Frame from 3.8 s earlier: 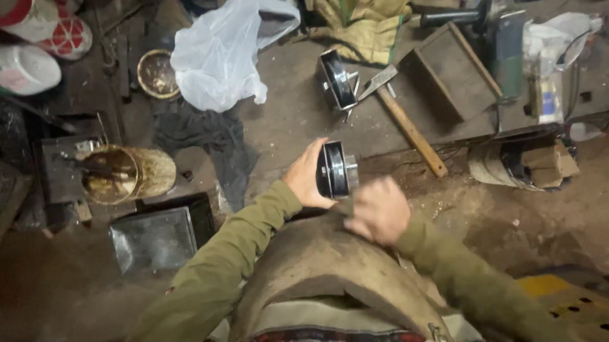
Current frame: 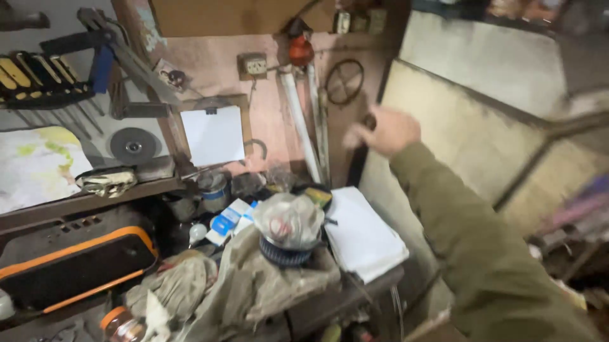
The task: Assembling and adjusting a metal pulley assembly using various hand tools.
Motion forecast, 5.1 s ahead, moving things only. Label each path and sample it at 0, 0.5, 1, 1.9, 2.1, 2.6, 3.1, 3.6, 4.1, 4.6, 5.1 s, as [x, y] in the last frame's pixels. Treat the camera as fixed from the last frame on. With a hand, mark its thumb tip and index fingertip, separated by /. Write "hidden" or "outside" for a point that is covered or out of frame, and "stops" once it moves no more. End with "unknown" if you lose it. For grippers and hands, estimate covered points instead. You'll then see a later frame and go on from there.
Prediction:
long steel combination wrench: hidden [318, 32] [236, 84] [261, 130] [307, 240] outside outside outside outside outside outside
right hand: [357, 132]/[369, 120] [305, 49]/[329, 23] [229, 89]/[237, 78] [298, 160]/[294, 152] [340, 224]/[331, 216] outside outside outside outside outside outside

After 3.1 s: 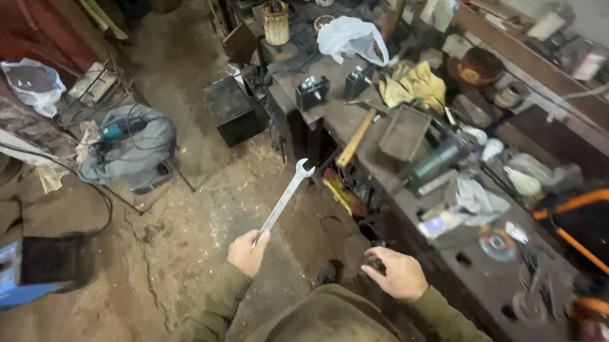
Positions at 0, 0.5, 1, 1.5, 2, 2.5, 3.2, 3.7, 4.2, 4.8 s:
black pulley wheel in metal housing: [312, 92] [312, 92] [300, 130] [302, 138] [300, 147] [324, 167] [330, 200] [330, 201] [336, 205] [334, 200]
long steel combination wrench: [280, 206] [270, 144] [274, 140] [283, 126] [294, 108] [281, 178] [291, 219] [298, 224] [300, 220] [292, 182]
left hand: [268, 235]/[265, 242] [253, 155]/[248, 157] [258, 146]/[248, 151] [285, 112]/[283, 117] [275, 118]/[274, 119] [253, 170]/[261, 159] [271, 226]/[265, 229] [278, 233]/[282, 232] [280, 231]/[288, 226] [262, 190]/[275, 180]
right hand: [365, 270]/[369, 255] [322, 168]/[334, 152] [322, 147]/[306, 116] [311, 137]/[303, 127] [319, 143]/[307, 129] [328, 192]/[324, 198] [338, 204]/[342, 208] [339, 205]/[338, 204] [341, 211]/[340, 215] [340, 207]/[340, 212]

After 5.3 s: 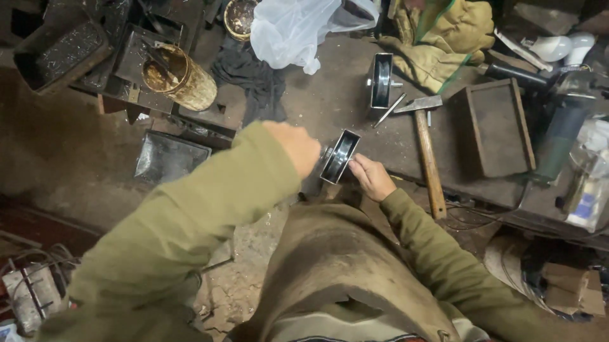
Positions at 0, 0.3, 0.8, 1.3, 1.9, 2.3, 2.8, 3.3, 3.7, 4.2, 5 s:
black pulley wheel in metal housing: [340, 157] [338, 160] [340, 172] [339, 161] [340, 162] [340, 163] [340, 166] [344, 172] [340, 170] [335, 167] [334, 163]
long steel combination wrench: [322, 154] [320, 160] [319, 171] [317, 181] [315, 199] [320, 195] [290, 210] [294, 209] [297, 207] [301, 205] [310, 204]
left hand: [300, 159]/[300, 160] [326, 141]/[329, 137] [327, 153]/[330, 146] [317, 225]/[311, 202] [307, 238]/[305, 229] [313, 222]/[305, 223] [273, 238]/[262, 239] [293, 163]/[299, 155] [320, 176]/[318, 161] [304, 246]/[289, 221] [304, 237]/[300, 219]
right hand: [351, 164]/[353, 167] [350, 166]/[350, 167] [353, 159]/[345, 169] [354, 158]/[353, 173] [353, 160]/[353, 173] [354, 160]/[349, 172] [354, 163]/[347, 178] [355, 166]/[352, 183] [357, 168]/[352, 182] [348, 161]/[346, 175] [347, 160]/[345, 174]

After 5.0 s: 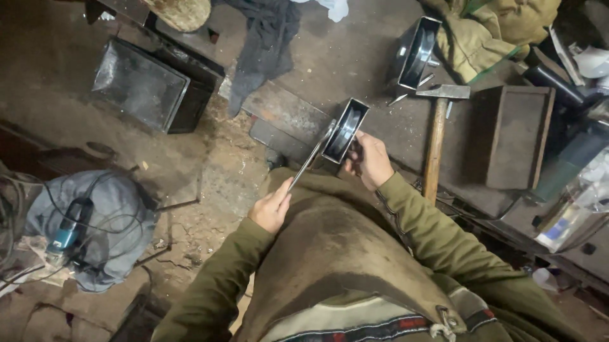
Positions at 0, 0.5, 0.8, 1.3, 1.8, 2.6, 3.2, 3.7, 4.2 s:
black pulley wheel in metal housing: [345, 131] [349, 129] [357, 127] [360, 124] stops
long steel combination wrench: [305, 166] [287, 168] [292, 123] [335, 85] [338, 84] [343, 84] stops
left hand: [289, 198]/[291, 179] [272, 198]/[270, 192] [314, 185]/[289, 166] [347, 153]/[328, 129] stops
right hand: [360, 133]/[353, 147] [366, 130]/[356, 146] [345, 146]/[371, 107] [348, 142]/[370, 103] [355, 136]/[377, 102] [358, 165]/[376, 163] [350, 151]/[377, 116] [349, 141]/[371, 112] [350, 138]/[373, 108]

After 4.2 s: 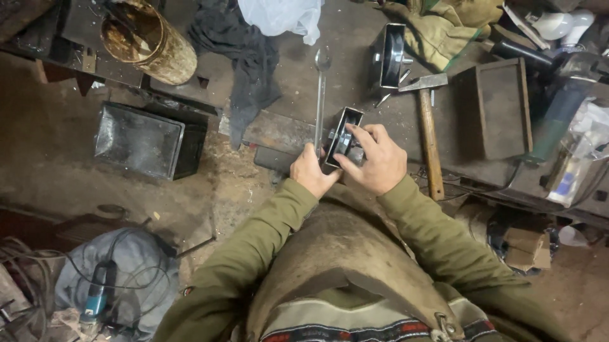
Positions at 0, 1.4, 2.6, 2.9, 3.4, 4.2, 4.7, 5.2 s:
black pulley wheel in metal housing: [344, 139] [343, 133] [340, 127] [341, 128] [338, 125] stops
long steel combination wrench: [320, 108] [401, 136] [345, 166] [340, 169] [339, 169] [344, 167] [358, 180] [362, 178]
left hand: [343, 169]/[320, 152] [360, 205]/[349, 179] [337, 159]/[337, 89] [334, 161]/[337, 88] [332, 158]/[334, 85] [328, 155]/[329, 86] stops
right hand: [339, 157]/[350, 124] [370, 164]/[364, 155] [342, 183]/[346, 177] [335, 181]/[340, 174] [333, 184]/[340, 181] [345, 193]/[351, 191] [356, 231]/[371, 203] [365, 232]/[374, 187]

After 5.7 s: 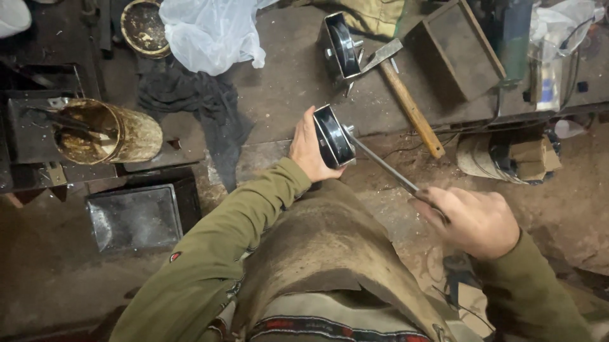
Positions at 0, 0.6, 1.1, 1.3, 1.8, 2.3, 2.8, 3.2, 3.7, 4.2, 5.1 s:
black pulley wheel in metal housing: [333, 137] [333, 139] [331, 133] [330, 135] [332, 137] [333, 137] [333, 135] [329, 130] [327, 142] [293, 105] [324, 122]
long steel combination wrench: [392, 172] [392, 167] [380, 162] [379, 159] [375, 125] [350, 92] [326, 58] [309, 50] [309, 65] [352, 79] [272, 98]
left hand: [343, 165]/[311, 105] [344, 167]/[312, 105] [345, 161]/[310, 103] [344, 161]/[308, 106] [347, 162]/[307, 107] [349, 165]/[306, 109] [350, 164]/[303, 107] [349, 161]/[299, 105] [343, 167]/[299, 112] [357, 158]/[311, 94] [287, 146]/[267, 111]
right hand: [419, 209]/[431, 191] [407, 202]/[428, 181] [423, 196]/[398, 168] [429, 185]/[392, 158] [401, 133]/[396, 111] [356, 94]/[363, 66] [282, 28]/[307, 16] [245, 9]/outside [274, 33]/[288, 7] [337, 33]/[363, 11] [344, 129]/[342, 111]

